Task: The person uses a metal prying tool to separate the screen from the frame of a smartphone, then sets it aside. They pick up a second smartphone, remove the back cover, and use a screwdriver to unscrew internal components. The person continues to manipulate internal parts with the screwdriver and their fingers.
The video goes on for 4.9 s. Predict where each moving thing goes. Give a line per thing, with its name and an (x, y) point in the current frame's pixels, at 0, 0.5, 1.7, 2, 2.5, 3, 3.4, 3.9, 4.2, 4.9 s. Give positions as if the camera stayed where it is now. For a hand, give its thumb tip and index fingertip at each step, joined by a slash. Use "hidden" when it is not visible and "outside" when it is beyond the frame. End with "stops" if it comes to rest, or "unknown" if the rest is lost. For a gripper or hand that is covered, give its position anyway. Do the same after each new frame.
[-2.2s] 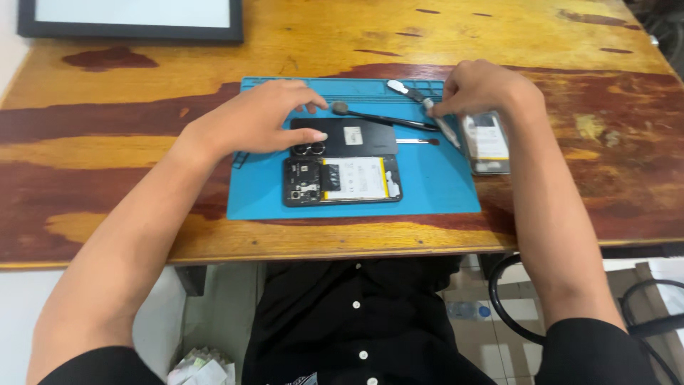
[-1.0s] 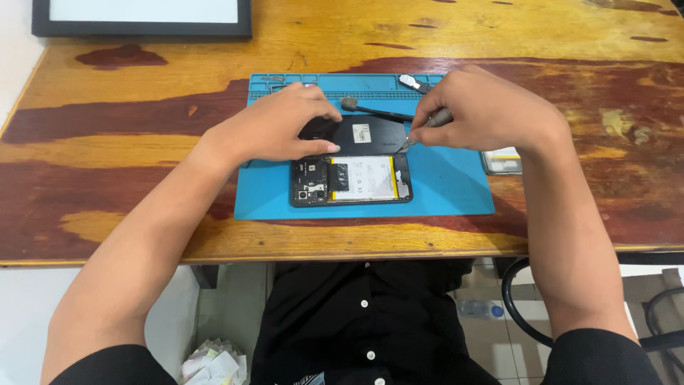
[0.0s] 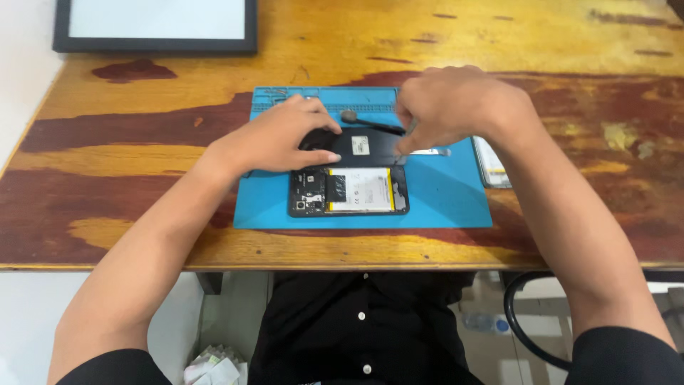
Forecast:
left hand: (333, 163)/(336, 134) (333, 165)/(335, 137) (331, 163)/(337, 136) (331, 164)/(336, 136) (337, 172)/(341, 138) (357, 228)/(375, 167) (355, 227)/(373, 167) (356, 227)/(374, 167) (356, 227)/(374, 168) (361, 224)/(380, 163)
right hand: (402, 156)/(419, 130) (391, 163)/(425, 133) (405, 155)/(402, 104) (404, 157)/(401, 114) (394, 139)/(405, 128) (398, 137)/(414, 128) (393, 134)/(414, 131) (394, 132)/(417, 131) (394, 135)/(416, 131) (397, 159)/(417, 130)

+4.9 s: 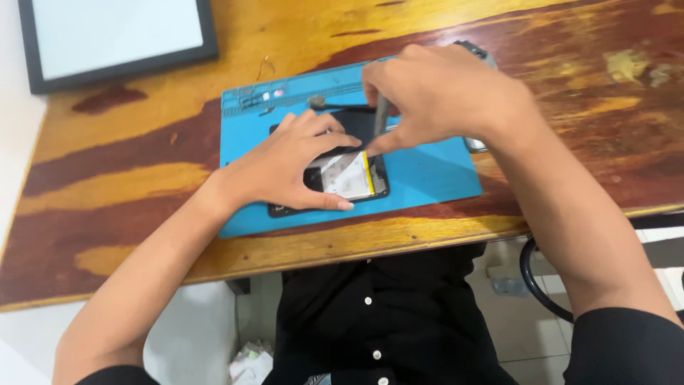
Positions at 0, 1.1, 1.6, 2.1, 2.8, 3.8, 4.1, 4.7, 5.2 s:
gray precision screwdriver: (382, 115) (370, 127) (371, 129) (381, 133) (378, 155) (371, 155) (369, 155) (366, 162) (361, 166)
left hand: (344, 216)/(355, 148) (328, 100)/(363, 99) (352, 107)/(351, 129) (364, 222)/(355, 156) (362, 207)/(356, 155) (380, 190)/(382, 167) (366, 177)/(344, 161) (344, 150)/(336, 166) (358, 153)/(337, 163)
right hand: (369, 141)/(387, 103) (335, 79)/(388, 101) (338, 83)/(391, 97) (351, 86)/(412, 103) (345, 119)/(383, 127) (329, 139)/(370, 149) (342, 117)/(390, 132) (341, 125)/(384, 135) (341, 128)/(382, 138)

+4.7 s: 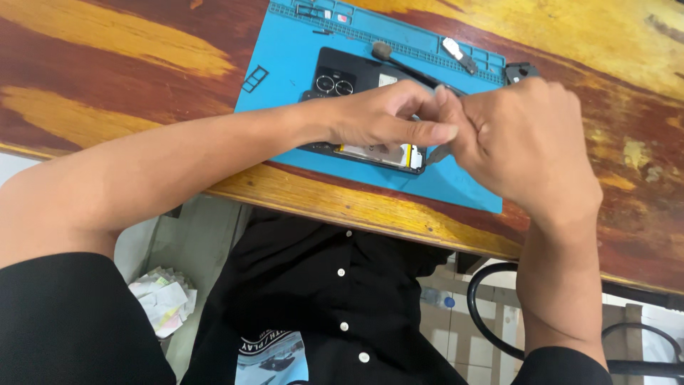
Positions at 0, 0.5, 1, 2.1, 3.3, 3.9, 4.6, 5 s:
gray precision screwdriver: (439, 153) (437, 155) hidden (439, 149) (439, 139) (429, 150) (437, 142) (434, 144)
left hand: (443, 132)/(402, 141) (446, 141)/(398, 137) (438, 162)/(410, 152) (412, 181)/(406, 163) (429, 161)/(446, 129) (456, 136)/(458, 139) (439, 85)/(404, 123) (435, 94)/(428, 123)
right hand: (440, 102)/(470, 135) (443, 106)/(473, 138) (427, 114)/(466, 146) (436, 105)/(468, 138) (431, 93)/(459, 125) (431, 90)/(467, 123) (437, 93)/(473, 125) (433, 95)/(467, 126)

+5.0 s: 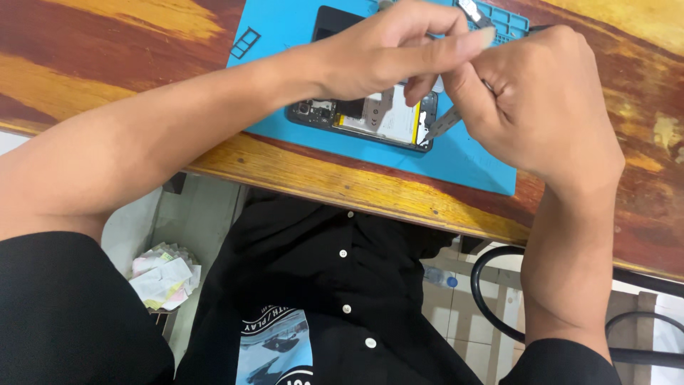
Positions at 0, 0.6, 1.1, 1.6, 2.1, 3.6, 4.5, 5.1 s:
gray precision screwdriver: (449, 120) (456, 122) (488, 110) (513, 92) (459, 120) (454, 115) (462, 121) (454, 135)
opened black smartphone with exposed battery: (361, 115) (361, 115) (373, 107) (392, 125) (458, 142) (444, 146) stops
left hand: (456, 59)/(443, 95) (454, 85)/(452, 113) (336, 129)/(361, 56) (349, 147)/(372, 80) (420, 140)/(436, 104) (416, 146)/(413, 117) (437, 134)/(437, 114) (421, 156)/(421, 131)
right hand: (451, 62)/(487, 99) (453, 69)/(477, 101) (494, 43)/(525, 99) (552, 17)/(553, 93) (474, 70)/(491, 108) (417, 84)/(444, 131) (429, 82)/(460, 121) (457, 77)/(477, 123)

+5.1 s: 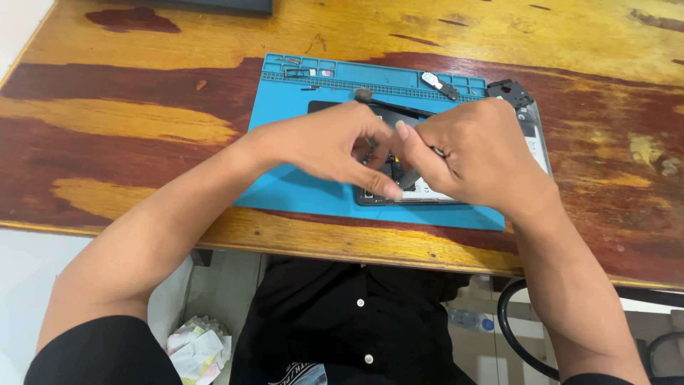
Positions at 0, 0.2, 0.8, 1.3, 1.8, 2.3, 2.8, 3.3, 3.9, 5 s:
gray precision screwdriver: (411, 176) (414, 176) (413, 175) (411, 174) (421, 159) (411, 168) (403, 176) (402, 179) (422, 141) hidden
left hand: (390, 197)/(392, 176) (400, 195)/(398, 184) (401, 188)/(403, 182) (399, 189)/(400, 182) (407, 194)/(400, 178) (399, 172)/(400, 163) (409, 166)/(416, 145) (404, 169)/(396, 159) (397, 128)/(396, 118) (392, 140)/(394, 122)
right hand: (400, 134)/(430, 164) (399, 134)/(430, 162) (400, 134)/(432, 163) (397, 131)/(422, 161) (394, 127)/(419, 161) (397, 123)/(427, 151) (392, 124)/(428, 151) (393, 130)/(428, 154) (426, 99)/(449, 129) unknown

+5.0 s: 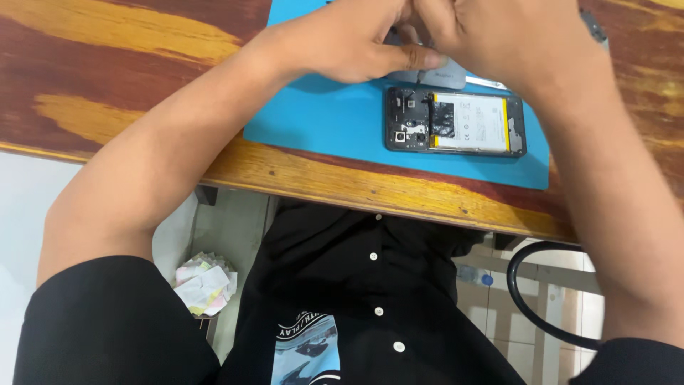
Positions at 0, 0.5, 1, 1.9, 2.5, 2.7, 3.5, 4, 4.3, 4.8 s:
gray precision screwdriver: hidden (424, 72) (421, 79) (415, 91) (416, 88) (419, 88) (426, 61) (425, 68) (420, 68) (418, 68)
left hand: (439, 69)/(441, 45) (438, 66)/(443, 40) (447, 65)/(442, 40) (469, 77)/(446, 49) (472, 72)/(435, 63) (456, 75)/(403, 57) (417, 93)/(398, 71) (410, 85)/(397, 70) (407, 84)/(405, 64) (406, 88)/(407, 64)

